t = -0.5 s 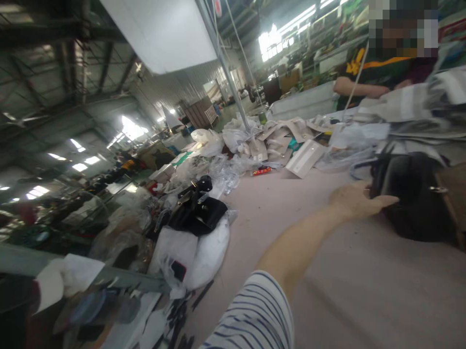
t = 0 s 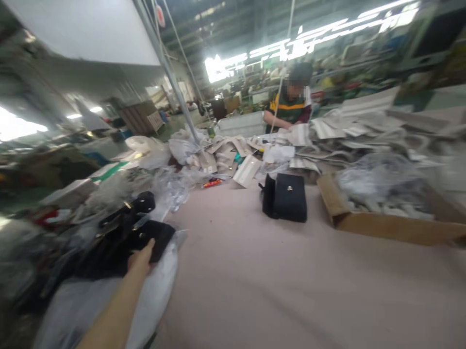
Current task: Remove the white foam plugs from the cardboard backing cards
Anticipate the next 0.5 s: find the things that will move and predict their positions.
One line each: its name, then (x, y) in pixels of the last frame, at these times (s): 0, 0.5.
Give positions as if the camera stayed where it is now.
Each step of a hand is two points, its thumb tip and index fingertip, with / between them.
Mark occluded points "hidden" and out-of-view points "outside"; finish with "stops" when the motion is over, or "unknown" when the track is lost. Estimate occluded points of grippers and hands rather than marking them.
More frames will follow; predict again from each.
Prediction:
black flap handbag: (149, 242) (181, 225)
left hand: (155, 238)/(146, 246) (175, 213)/(173, 219)

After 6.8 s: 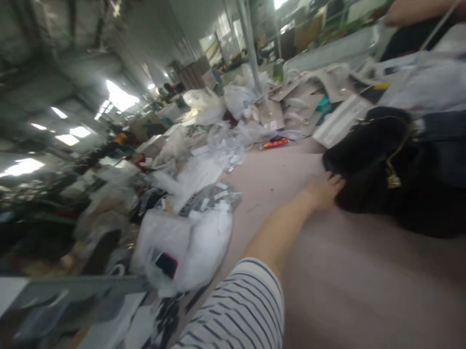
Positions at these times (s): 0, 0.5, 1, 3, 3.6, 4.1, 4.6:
black handbag with gold drawstring: (373, 165) (360, 168) stops
printed plastic bag of white pieces: (208, 233) (204, 225) (209, 238) (276, 182) (283, 178) stops
translucent plastic bag: (160, 247) (160, 247) (160, 247) (160, 247) (206, 222) (200, 220) (247, 159)
left hand: (332, 199)/(341, 182) (216, 259)/(221, 244) (179, 250)/(174, 242) (247, 194)/(246, 180) (219, 220)/(198, 205) (210, 204)/(214, 206) (231, 140)/(238, 140)

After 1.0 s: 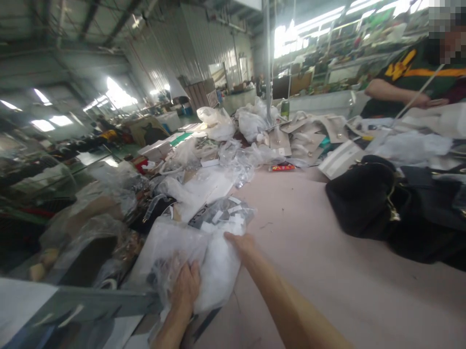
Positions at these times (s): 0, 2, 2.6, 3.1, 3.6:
printed plastic bag of white pieces: (221, 252) (293, 202) (300, 200) stops
translucent plastic bag: (166, 254) (166, 254) (216, 235) (211, 231) (272, 179)
left hand: (194, 262)/(186, 253) (261, 210)/(261, 196) (236, 233)/(215, 216) (228, 216)/(231, 218) (267, 161)/(271, 161)
right hand: (228, 230)/(231, 236) (312, 227)/(310, 237) (316, 249)/(310, 245) (340, 303)/(335, 288) (345, 305)/(336, 289)

